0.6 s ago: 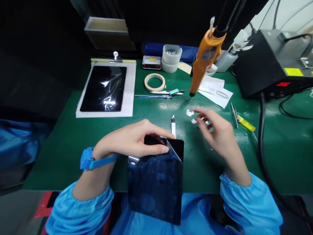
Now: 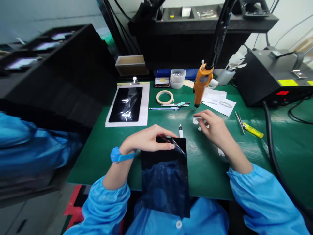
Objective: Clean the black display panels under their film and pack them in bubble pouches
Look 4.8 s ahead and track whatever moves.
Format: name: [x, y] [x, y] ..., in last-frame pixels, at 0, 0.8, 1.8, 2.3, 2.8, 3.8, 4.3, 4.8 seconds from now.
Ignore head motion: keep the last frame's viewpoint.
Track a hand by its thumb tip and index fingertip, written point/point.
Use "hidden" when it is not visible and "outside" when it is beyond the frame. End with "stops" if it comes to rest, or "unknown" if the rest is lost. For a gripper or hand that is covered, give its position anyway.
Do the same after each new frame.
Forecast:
black display panel with peeled film: [165, 176] [160, 171] [161, 165] [160, 165] [161, 166] stops
small teal and grey eraser block: [181, 104] [183, 130] [184, 132] [181, 134] [182, 133] [185, 133] [182, 133] [179, 136]
left hand: [175, 148]/[179, 140] [168, 143]/[173, 137] stops
right hand: [198, 118]/[192, 116] [181, 130]/[178, 123] [182, 133]/[180, 130] [178, 137]/[179, 130] [181, 134]/[177, 130] [182, 133]/[179, 130] [183, 134]/[177, 130] [182, 134]/[176, 132]

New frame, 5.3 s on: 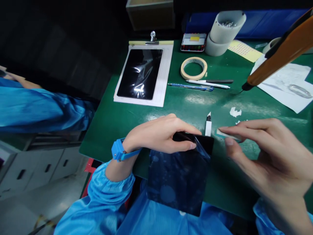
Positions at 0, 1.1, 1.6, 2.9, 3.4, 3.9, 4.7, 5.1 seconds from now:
small teal and grey eraser block: [226, 134] [221, 143] [219, 145] [239, 133] [209, 138] [232, 127] [221, 126] [221, 126]
left hand: [196, 145]/[204, 143] [195, 144]/[204, 141] [195, 144]/[203, 143] [194, 147]/[196, 144] [195, 146]/[197, 146] [195, 146]/[195, 145] [195, 149]/[193, 150] [196, 152]/[192, 154]
right hand: [226, 136]/[221, 133] [219, 143]/[218, 138] [217, 145]/[218, 142] [233, 132]/[229, 129] [216, 141]/[205, 136] [233, 129]/[229, 123] [212, 137]/[209, 131] [224, 139]/[215, 125]

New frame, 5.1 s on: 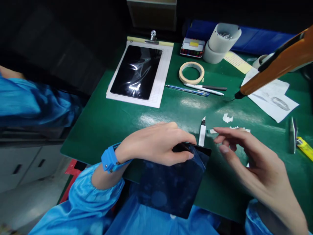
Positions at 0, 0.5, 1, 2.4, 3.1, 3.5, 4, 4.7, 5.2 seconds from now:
black display panel with peeled film: [172, 178] [174, 176] [172, 178] [170, 178] [169, 180] [169, 179] [168, 182] [171, 180] [169, 182]
white cleaning wipe: [273, 171] [273, 171] hidden [245, 168] [205, 169] [202, 155] [196, 157] [215, 174] [225, 160]
left hand: [191, 155]/[187, 157] [190, 155]/[191, 155] [190, 152]/[190, 152] [185, 149]/[189, 145] [188, 152]/[194, 146] [189, 150]/[196, 146] [188, 154]/[202, 137] [188, 152]/[197, 140] [194, 157]/[194, 145]
right hand: [218, 144]/[212, 131] [213, 138]/[209, 143] [220, 139]/[213, 133] [239, 169]/[241, 165] [206, 152]/[208, 155] [206, 144]/[206, 147] [194, 142]/[194, 145] [220, 159]/[218, 162] [231, 153]/[234, 151]

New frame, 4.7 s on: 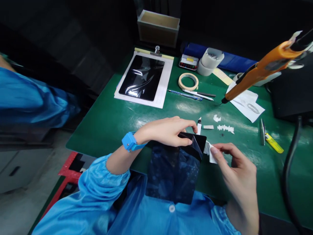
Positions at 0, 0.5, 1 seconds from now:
black display panel with peeled film: [175, 166] [174, 168] [176, 179]
white cleaning wipe: [211, 152] [216, 145] [221, 145]
left hand: [189, 142]/[195, 134] [194, 145]/[193, 138] [202, 144]/[195, 143]
right hand: [213, 145]/[211, 149] [220, 141]/[222, 141] [190, 155]/[185, 149]

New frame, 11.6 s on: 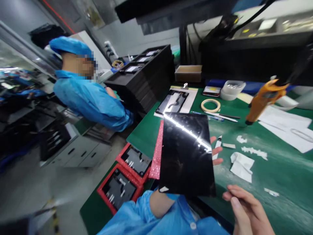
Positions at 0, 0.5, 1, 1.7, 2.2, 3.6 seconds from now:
black display panel with white sticker: hidden [157, 189] [224, 218] [233, 233] [229, 232] [230, 226]

